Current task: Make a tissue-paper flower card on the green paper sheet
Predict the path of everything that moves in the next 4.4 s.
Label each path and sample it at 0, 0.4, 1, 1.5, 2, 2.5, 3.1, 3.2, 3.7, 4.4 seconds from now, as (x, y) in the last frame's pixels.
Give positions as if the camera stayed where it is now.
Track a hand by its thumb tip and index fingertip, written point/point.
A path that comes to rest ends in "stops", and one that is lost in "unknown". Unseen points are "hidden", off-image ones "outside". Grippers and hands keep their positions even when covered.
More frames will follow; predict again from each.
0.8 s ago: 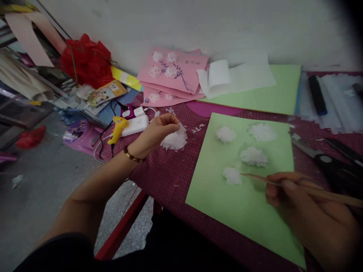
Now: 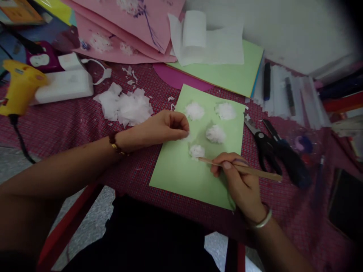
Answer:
wooden stick: (240, 168) (255, 157) (263, 166) (259, 167) (243, 167) (243, 163) (245, 164) (245, 164) (250, 162) (236, 176)
small white tissue piece: (187, 137) (184, 139) (208, 157) (197, 145) (188, 135) (195, 175) (190, 166) (189, 164) (185, 157) (192, 151)
left hand: (188, 137)/(186, 136) (184, 138)/(184, 138) (208, 157)/(208, 161) (189, 134)/(204, 116) (187, 136)/(187, 134) (185, 154)/(198, 152) (185, 193)/(181, 193) (187, 189)/(183, 189) (177, 152)/(179, 157) (186, 149)/(187, 153)
right hand: (221, 160)/(213, 163) (249, 151)/(243, 157) (248, 158)/(238, 161) (245, 158)/(237, 163) (226, 160)/(218, 162) (227, 156)/(218, 159) (228, 155)/(220, 160) (227, 155)/(220, 160) (231, 155)/(223, 159) (214, 169)/(208, 170)

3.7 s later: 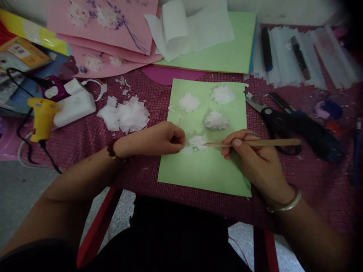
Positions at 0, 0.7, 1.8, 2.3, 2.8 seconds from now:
wooden stick: (252, 143) (238, 159) hidden (249, 145) (260, 135)
small white tissue piece: (187, 150) (193, 144) hidden hidden hidden
small white tissue piece: hidden hidden (131, 98) (188, 132) (196, 151)
left hand: (178, 147)/(181, 151) (186, 142)/(188, 147) (128, 96)/(128, 97) (183, 133)/(181, 134) (189, 151)/(193, 157)
right hand: (231, 139)/(224, 145) (216, 157)/(209, 158) unknown

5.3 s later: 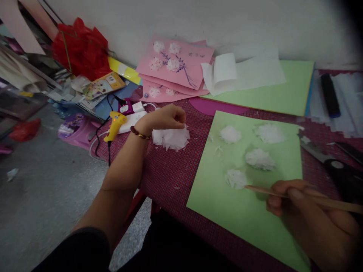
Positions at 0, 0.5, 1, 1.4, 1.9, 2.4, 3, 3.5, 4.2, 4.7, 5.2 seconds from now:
wooden stick: hidden (314, 208) (296, 221) (293, 207) (300, 203) (311, 222) (290, 232) (325, 205) (303, 216) (291, 206) (304, 220)
small white tissue piece: (185, 128) (190, 113) (204, 128) (215, 160) (232, 179) (238, 180) hidden hidden hidden hidden hidden
small white tissue piece: hidden hidden hidden hidden hidden hidden hidden hidden (204, 127) (221, 173) (233, 178)
left hand: (183, 127)/(181, 127) (189, 111)/(186, 113) (202, 127)/(201, 126) (213, 160)/(212, 164) (224, 177)/(225, 182) (227, 177)/(229, 182) (233, 167)/(229, 169) (188, 124)/(191, 125) (204, 128)/(201, 127) (218, 170)/(219, 174) (225, 173)/(229, 180)

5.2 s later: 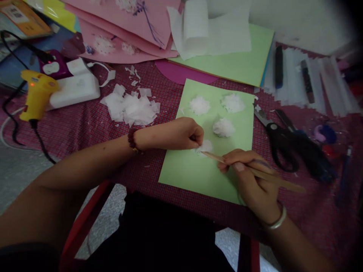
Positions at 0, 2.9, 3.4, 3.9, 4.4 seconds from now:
wooden stick: (251, 171) (285, 154) (251, 153) (248, 151) (252, 158)
small white tissue piece: hidden (154, 62) (183, 114) (182, 119) (206, 148)
left hand: (193, 145)/(197, 150) (156, 76)/(155, 68) (186, 121)/(185, 119) (187, 134)/(183, 128) (208, 153)/(204, 155)
right hand: (234, 162)/(225, 165) (258, 149)/(255, 148) (234, 153)/(231, 156) (232, 150)/(230, 151) (232, 158)/(233, 156)

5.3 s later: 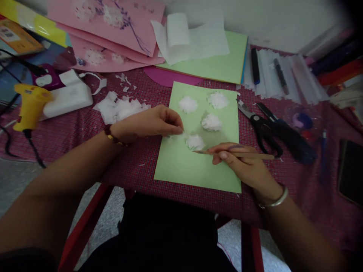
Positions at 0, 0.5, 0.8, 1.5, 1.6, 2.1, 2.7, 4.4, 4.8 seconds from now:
wooden stick: (234, 154) (238, 152) (237, 154) (256, 154) (255, 152) (249, 159) (229, 175) hidden (233, 163)
small white tissue piece: (181, 135) (182, 152) (184, 152) (198, 144) (196, 142) (199, 144) (196, 140) hidden hidden
small white tissue piece: hidden hidden hidden hidden hidden hidden hidden (120, 87) (169, 97)
left hand: (182, 134)/(181, 135) (182, 150)/(181, 153) (184, 150)/(182, 149) (191, 150)/(189, 151) (186, 160)/(182, 160) (192, 148)/(192, 149) (193, 135)/(192, 137) (121, 87)/(120, 89) (167, 99)/(166, 96)
right hand: (218, 152)/(213, 162) (221, 147)/(217, 161) (218, 149)/(214, 161) (239, 143)/(226, 151) (239, 142)/(225, 150) (228, 150)/(216, 157) (209, 165)/(204, 166) unknown

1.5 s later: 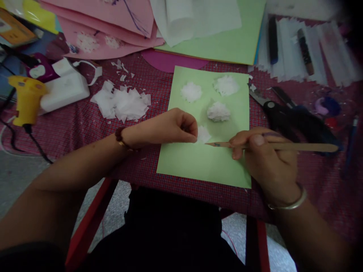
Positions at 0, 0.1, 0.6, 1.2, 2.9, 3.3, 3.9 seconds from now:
wooden stick: (271, 146) (271, 144) (262, 153) (237, 170) hidden (242, 157) (244, 155)
small white tissue piece: hidden hidden hidden hidden (114, 74) (169, 82) (183, 125)
left hand: (194, 142)/(192, 143) (188, 154)/(185, 154) (196, 140)/(196, 142) (197, 126)/(196, 129) (115, 75)/(115, 77) (166, 86)/(165, 82) (179, 122)/(181, 123)
right hand: (250, 133)/(234, 143) (250, 133)/(233, 142) (237, 142)/(223, 150) (215, 158)/(208, 160) unknown

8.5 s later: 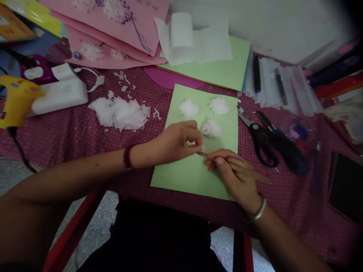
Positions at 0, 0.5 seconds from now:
left hand: (201, 146)/(199, 148) (174, 132)/(170, 132)

